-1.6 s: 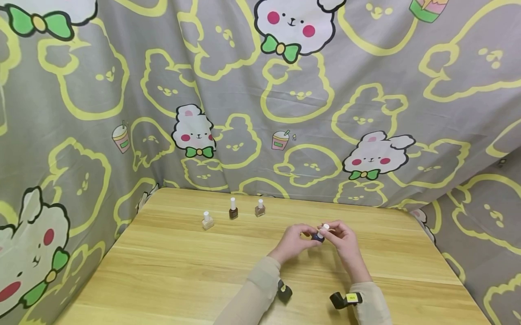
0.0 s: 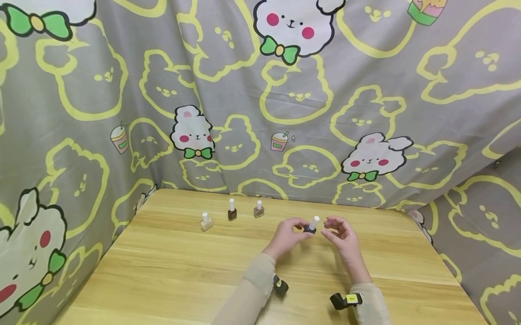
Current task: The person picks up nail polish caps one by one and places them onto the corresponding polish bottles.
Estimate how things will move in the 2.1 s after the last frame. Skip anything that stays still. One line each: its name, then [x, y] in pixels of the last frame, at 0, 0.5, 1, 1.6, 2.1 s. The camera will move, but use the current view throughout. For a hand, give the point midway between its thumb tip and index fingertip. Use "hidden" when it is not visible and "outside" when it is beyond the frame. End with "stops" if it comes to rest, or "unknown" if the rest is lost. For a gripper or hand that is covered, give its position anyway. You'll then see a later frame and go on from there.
dark blue nail polish bottle: [310, 229] [300, 220] [289, 212] [285, 211] [285, 212]
white nail polish cap: [315, 220] [304, 211] [292, 204] [287, 203] [287, 204]
left hand: [314, 231] [303, 222] [292, 213] [287, 213] [287, 214]

